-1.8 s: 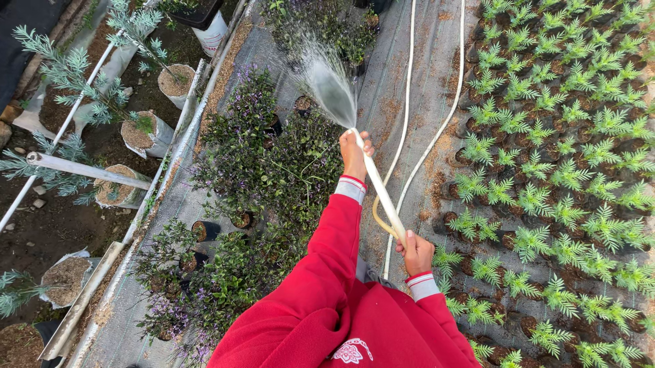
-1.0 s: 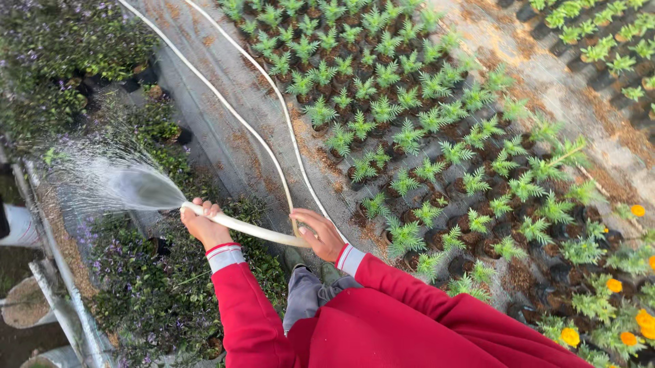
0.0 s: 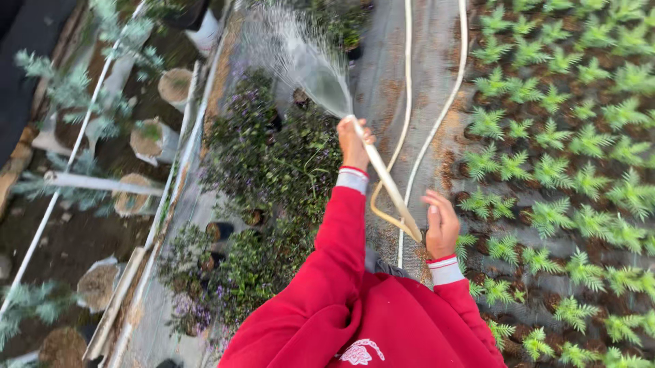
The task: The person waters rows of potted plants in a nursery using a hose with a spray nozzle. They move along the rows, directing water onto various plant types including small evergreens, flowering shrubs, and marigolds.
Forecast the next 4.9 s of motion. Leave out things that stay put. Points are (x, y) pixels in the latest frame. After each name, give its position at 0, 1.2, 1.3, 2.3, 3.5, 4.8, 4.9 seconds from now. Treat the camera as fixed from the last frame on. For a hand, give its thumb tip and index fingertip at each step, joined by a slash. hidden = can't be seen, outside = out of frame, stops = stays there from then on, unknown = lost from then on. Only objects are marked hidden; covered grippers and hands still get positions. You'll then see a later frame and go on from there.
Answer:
white garden hose: (386, 177) (408, 180) (408, 179) (435, 175) (436, 167) (435, 161) (434, 161)
left hand: (349, 119)/(350, 118) (380, 122)/(382, 121) (379, 122)/(381, 121) (411, 104)/(412, 105) (419, 96)/(418, 96) (423, 83)/(423, 84) (423, 83)/(423, 84)
right hand: (434, 206)/(424, 198) (442, 210)/(431, 206) (442, 209)/(431, 205) (454, 220)/(436, 227) (451, 220)/(433, 227) (442, 218)/(424, 224) (444, 219)/(425, 224)

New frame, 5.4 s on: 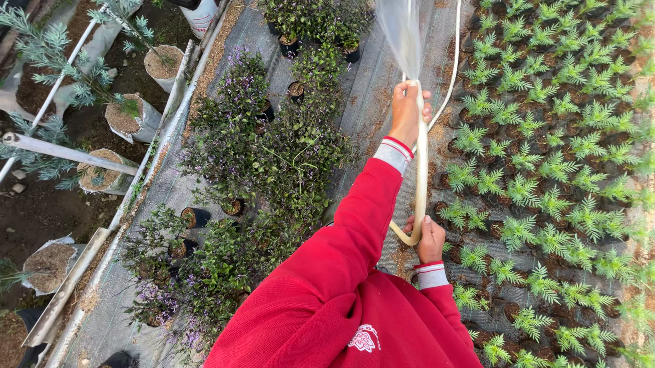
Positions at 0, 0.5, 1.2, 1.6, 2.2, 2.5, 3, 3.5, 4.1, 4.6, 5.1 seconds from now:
white garden hose: (423, 160) (385, 194) (353, 256) (337, 323) outside outside outside outside outside outside outside
left hand: (414, 84)/(413, 85) (358, 142)/(356, 140) (322, 208)/(319, 205) (317, 257)/(318, 256) outside outside outside outside outside outside outside
right hand: (429, 216)/(411, 221) (418, 246)/(405, 254) (388, 313)/(385, 319) outside outside outside outside outside outside outside outside

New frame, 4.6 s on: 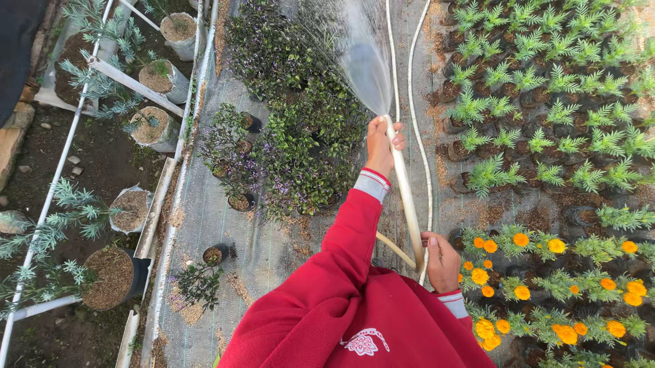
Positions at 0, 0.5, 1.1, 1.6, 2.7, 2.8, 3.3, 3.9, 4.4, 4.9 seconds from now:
white garden hose: (404, 187) (395, 188) (386, 195) (383, 206) (392, 206) (395, 205) (397, 206) (385, 208) (374, 209) (381, 203)
left hand: (381, 119)/(383, 119) (371, 120)/(372, 120) (360, 131)/(359, 130) (355, 144)/(355, 144) (374, 142)/(373, 141) (378, 141)/(376, 140) (379, 142)/(378, 142) (362, 149)/(362, 149) (347, 152)/(347, 150) (357, 144)/(358, 144)
right hand: (432, 239)/(425, 235) (437, 230)/(428, 224) (433, 229)/(423, 224) (433, 233)/(425, 229) (438, 237)/(427, 232) (439, 238)/(429, 233) (412, 245)/(407, 221) (339, 267)/(326, 255) (352, 266)/(336, 264) (360, 263)/(353, 266)

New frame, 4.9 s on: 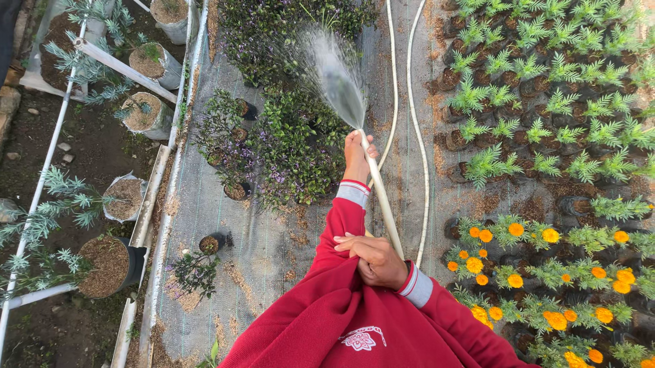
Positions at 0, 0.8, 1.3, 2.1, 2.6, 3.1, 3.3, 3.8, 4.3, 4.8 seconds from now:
white garden hose: (381, 192) (388, 183) (387, 181) (389, 181) (394, 182) (392, 182) (393, 184) (394, 193) (392, 194) (396, 190)
left hand: (358, 132)/(358, 132) (367, 120)/(369, 120) (366, 118)/(368, 118) (371, 117)/(372, 118) (377, 116)/(379, 117) (373, 114)/(374, 114) (374, 115)/(376, 115) (366, 130)/(366, 129) (361, 135)/(361, 135) (370, 128)/(370, 128)
right hand: (361, 253)/(354, 257) (368, 255)/(359, 258) (364, 253)/(355, 256) (363, 249)/(350, 248) (364, 248)/(355, 246) (426, 223)/(427, 210) (423, 228)/(423, 217) (415, 231)/(411, 226) stops

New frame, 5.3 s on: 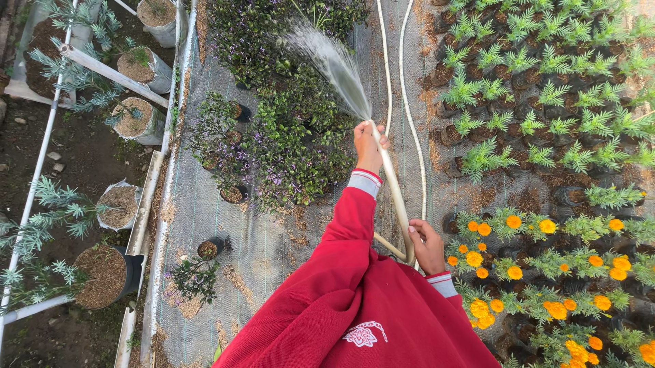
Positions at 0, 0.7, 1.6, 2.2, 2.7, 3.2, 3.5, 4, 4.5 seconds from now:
white garden hose: (394, 186) (398, 182) (406, 197) (404, 196) (402, 195) (403, 185) (402, 184) (403, 184) (408, 184)
left hand: (367, 124)/(368, 123) (376, 118)/(377, 117) (378, 140)/(377, 139) (375, 140)/(375, 139) (374, 139)/(375, 138) (382, 125)/(381, 124) (379, 125)/(379, 124) (382, 124)/(381, 123) (388, 123)/(386, 123)
right hand: (411, 229)/(411, 223) (412, 228)/(412, 223) (429, 233)/(428, 233) (426, 234)/(425, 233) stops

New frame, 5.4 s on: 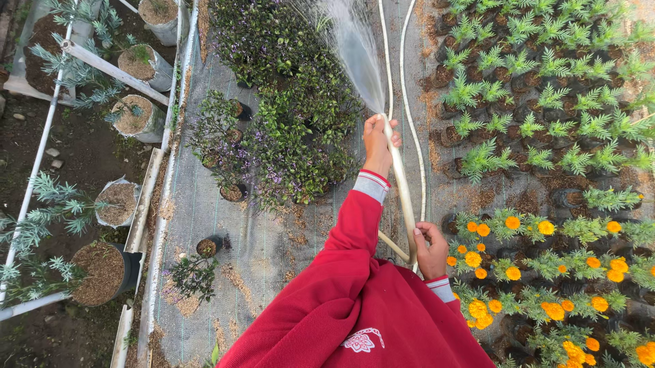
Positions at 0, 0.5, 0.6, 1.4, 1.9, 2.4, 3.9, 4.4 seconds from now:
white garden hose: (401, 179) (383, 176) (380, 176) (377, 172) (377, 172) (373, 174) (371, 175) (366, 179)
left hand: (379, 117)/(380, 117) (348, 121)/(349, 121) (345, 121)/(346, 120) (341, 115)/(342, 114) (340, 117)/(342, 116) (335, 121)/(336, 120) (332, 123)/(332, 122) (322, 132)/(323, 132)
right hand: (417, 230)/(417, 226) (411, 222)/(410, 218) (408, 221)/(407, 217) (403, 219)/(402, 213) (402, 219)/(402, 214) (404, 216)/(403, 211) (403, 214)/(402, 211) (399, 213)/(398, 209)

